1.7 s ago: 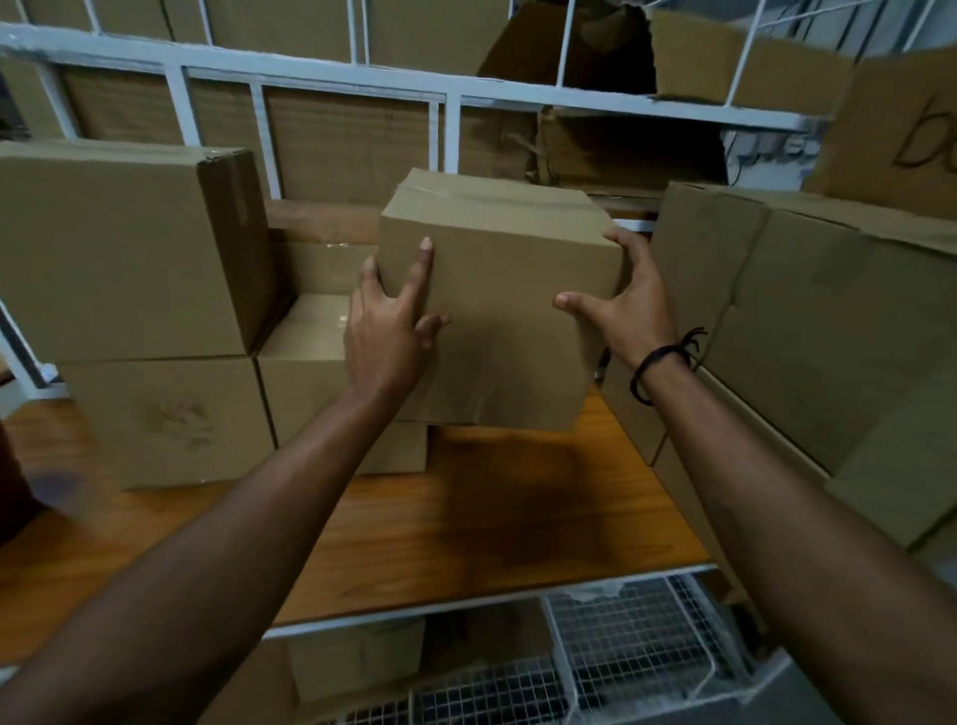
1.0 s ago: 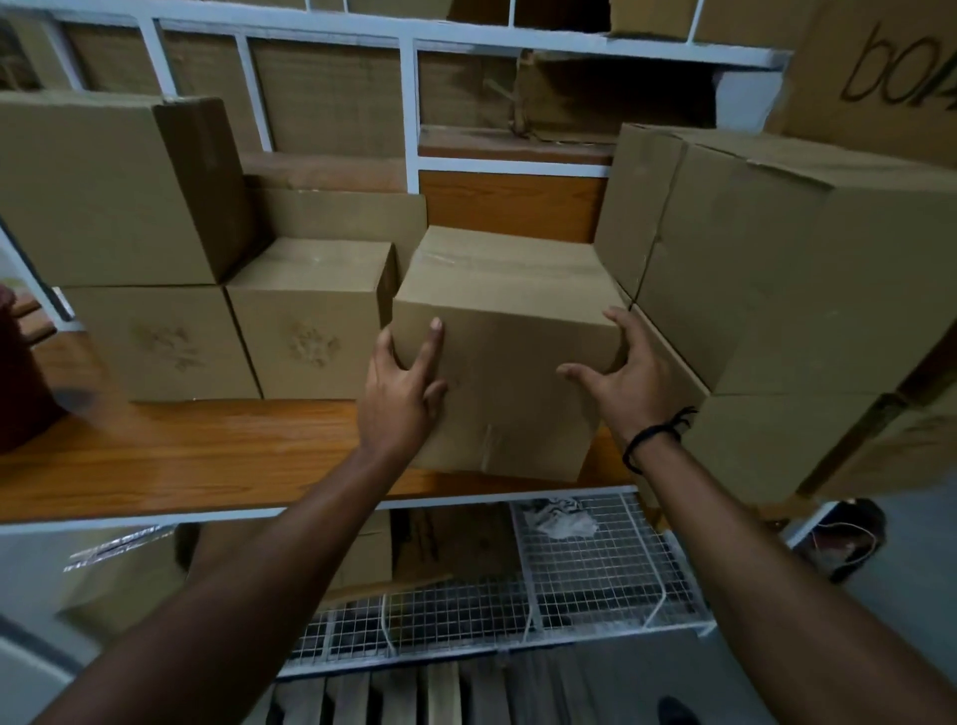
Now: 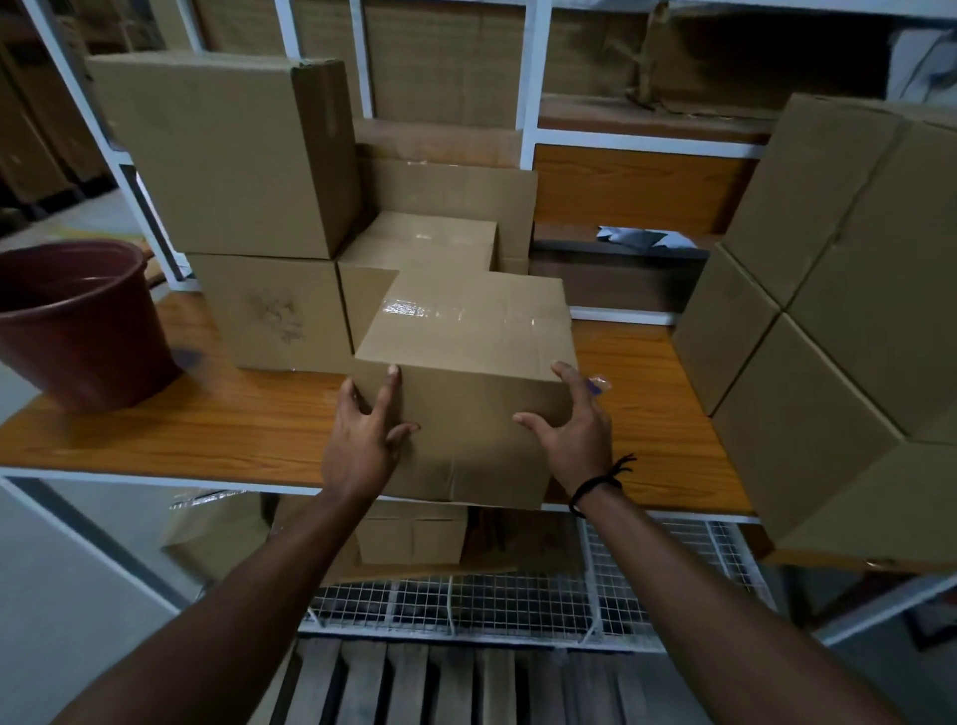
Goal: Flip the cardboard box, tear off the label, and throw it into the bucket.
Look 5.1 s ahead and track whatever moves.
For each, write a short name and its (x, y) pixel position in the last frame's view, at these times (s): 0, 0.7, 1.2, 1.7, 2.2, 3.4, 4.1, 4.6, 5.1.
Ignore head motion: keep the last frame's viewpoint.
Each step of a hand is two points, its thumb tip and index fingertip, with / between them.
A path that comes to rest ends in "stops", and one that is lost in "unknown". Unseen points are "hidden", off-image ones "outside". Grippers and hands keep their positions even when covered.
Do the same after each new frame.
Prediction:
plain taped cardboard box: (467, 381) (455, 384) (454, 388) (459, 396) (459, 395) (541, 395) (561, 396) (563, 382) (643, 375)
left hand: (414, 429)/(390, 363) (401, 432)/(378, 367) (413, 399)/(386, 352) (411, 397)/(394, 351) (400, 388)/(392, 350) (476, 396)/(461, 352) (490, 373)/(481, 326) (595, 505)/(600, 439) (582, 345)/(573, 294)
right hand: (517, 416)/(553, 366) (504, 427)/(541, 381) (507, 431)/(540, 386) (510, 439)/(544, 395) (519, 427)/(537, 399) (610, 365)/(630, 338) (637, 373)/(650, 365) (678, 408)/(701, 358) (706, 352)/(735, 298)

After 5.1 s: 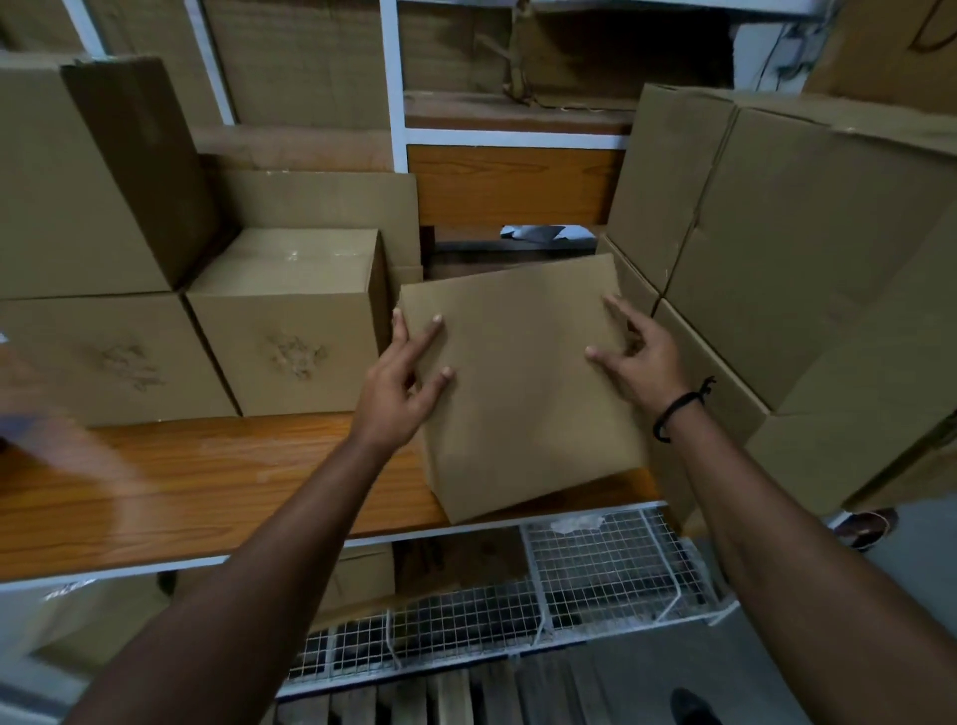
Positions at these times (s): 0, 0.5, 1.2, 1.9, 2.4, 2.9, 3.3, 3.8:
plain taped cardboard box: (523, 386) (518, 364) (506, 364) (511, 355) (512, 356) (500, 350) stops
left hand: (453, 363)/(435, 309) (446, 296)/(446, 269) (449, 303)/(460, 286) (453, 361)/(444, 329) (453, 404)/(447, 345) (432, 392)/(432, 345) (451, 370)/(414, 306) (461, 349)/(448, 310)
right hand: (585, 353)/(605, 294) (559, 325)/(575, 285) (546, 308)/(562, 291) (571, 375)/(582, 340) (559, 419)/(595, 349) (547, 404)/(566, 345) (551, 366)/(581, 301) (567, 314)/(559, 314)

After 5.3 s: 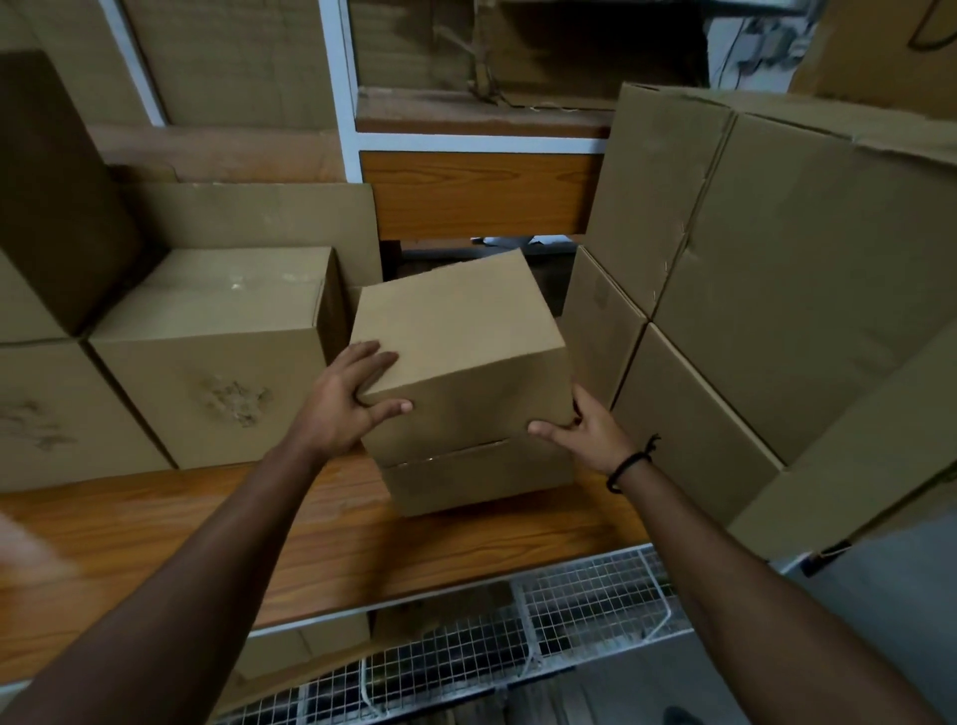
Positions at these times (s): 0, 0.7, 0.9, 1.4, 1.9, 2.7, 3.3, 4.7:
plain taped cardboard box: (467, 381) (443, 382) (446, 386) (479, 388) (444, 421) (453, 418) (498, 358) (484, 360)
left hand: (409, 402)/(389, 351) (414, 397)/(356, 308) (416, 378)/(393, 292) (420, 396)/(400, 340) (371, 455)/(349, 399) (412, 449)/(383, 380) (458, 382)/(439, 333) (427, 416)/(403, 379)
right hand: (526, 427)/(550, 370) (467, 375)/(468, 325) (532, 354)/(539, 334) (559, 351)/(564, 325) (527, 390)/(523, 363) (545, 415)/(523, 412) (591, 352)/(564, 366) (581, 310)/(555, 303)

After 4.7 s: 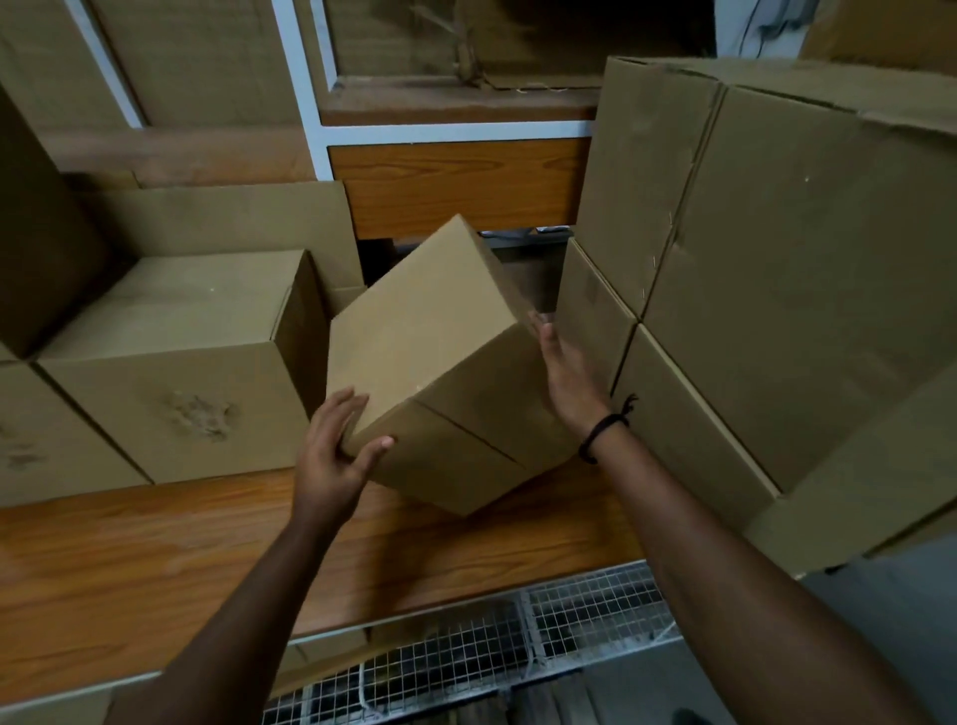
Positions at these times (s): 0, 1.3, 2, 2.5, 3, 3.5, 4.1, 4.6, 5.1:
plain taped cardboard box: (449, 374) (417, 440) (423, 431) (428, 416) (445, 412) (438, 442) (417, 457) (422, 378) (415, 443)
left hand: (388, 435)/(366, 395) (339, 498)/(321, 428) (361, 474)/(326, 415) (321, 498)/(292, 460) (420, 430)/(377, 320) (363, 490)/(307, 403) (296, 427)/(310, 400) (347, 440)/(316, 364) (345, 528)/(294, 443)
right hand: (549, 318)/(529, 307) (477, 473)/(491, 413) (492, 488)/(523, 424) (507, 453)/(509, 376) (502, 472)/(518, 381) (511, 480)/(526, 396) (529, 428)/(524, 394) (500, 453)/(532, 365) (484, 537)/(556, 435)

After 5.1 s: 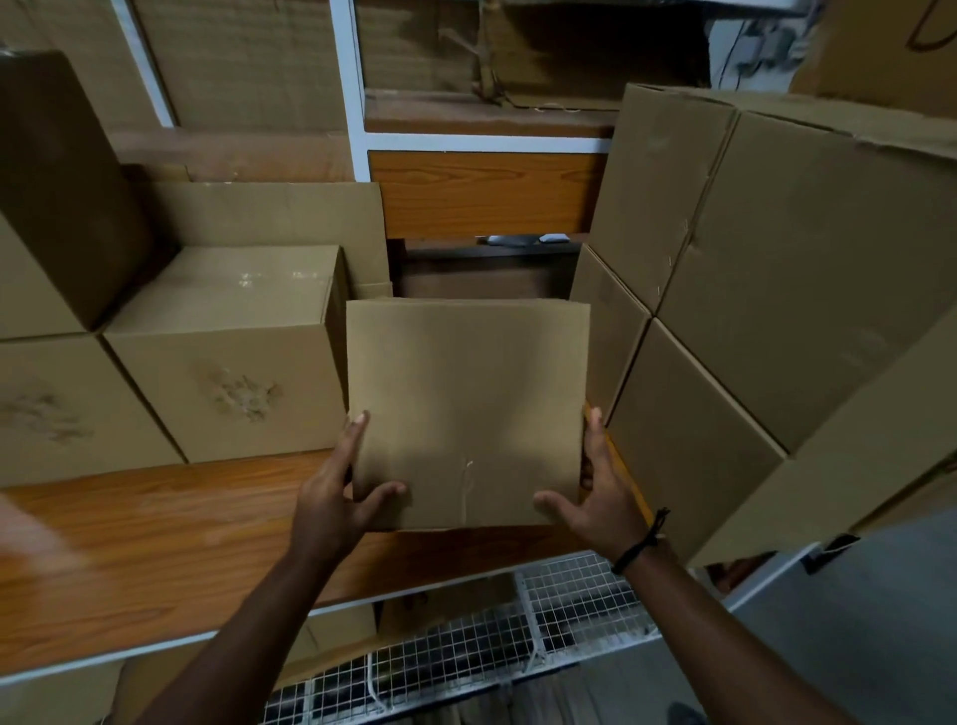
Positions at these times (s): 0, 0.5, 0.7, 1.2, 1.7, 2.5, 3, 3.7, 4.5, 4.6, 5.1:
plain taped cardboard box: (467, 413) (477, 433) (460, 432) (427, 429) (428, 425) (430, 409) (425, 407) (418, 424) (393, 440) (395, 440) (483, 403)
blue and white barcode label with clear tape: hidden hidden hidden hidden hidden (512, 388) (510, 393) (522, 356) (304, 364) (295, 372) (401, 351)
left hand: (403, 488)/(363, 408) (408, 416)/(365, 339) (385, 453)/(346, 380) (347, 425)/(335, 386) (485, 411)/(467, 367) (534, 387)/(514, 336) (529, 389)/(512, 339) (475, 308)/(485, 322) (304, 362)/(309, 364) (296, 368)/(303, 373) (397, 351)/(408, 348)
right hand: (531, 495)/(595, 405) (542, 450)/(593, 372) (519, 487)/(579, 416) (543, 451)/(555, 402) (521, 390)/(529, 352) (528, 405)/(517, 390) (519, 401)/(524, 395) (538, 361)/(534, 352) (479, 446)/(494, 407) (459, 475)/(489, 411) (561, 403)/(564, 357)

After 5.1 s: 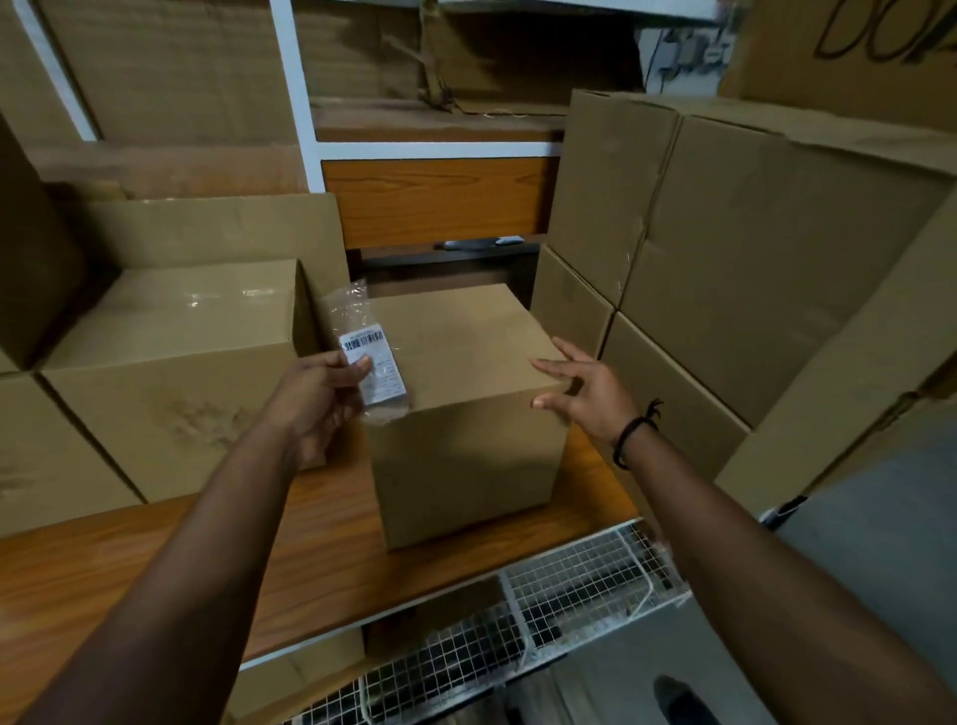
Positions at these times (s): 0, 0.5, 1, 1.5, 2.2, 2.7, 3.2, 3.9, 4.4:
plain taped cardboard box: (461, 410) (497, 352) (501, 340) (501, 339) (378, 394) stops
blue and white barcode label with clear tape: (372, 365) (426, 307) (422, 299) (434, 331) (254, 527) outside outside hidden hidden
left hand: (369, 366)/(380, 361) (423, 307)/(435, 303) (421, 298)/(433, 292) (431, 330)/(438, 325) (238, 536)/(237, 535) outside outside outside outside
right hand: (535, 402)/(534, 358) (567, 340)/(568, 315) (556, 335)/(553, 304) (540, 331)/(544, 303) (268, 523)/(261, 514) outside outside outside outside

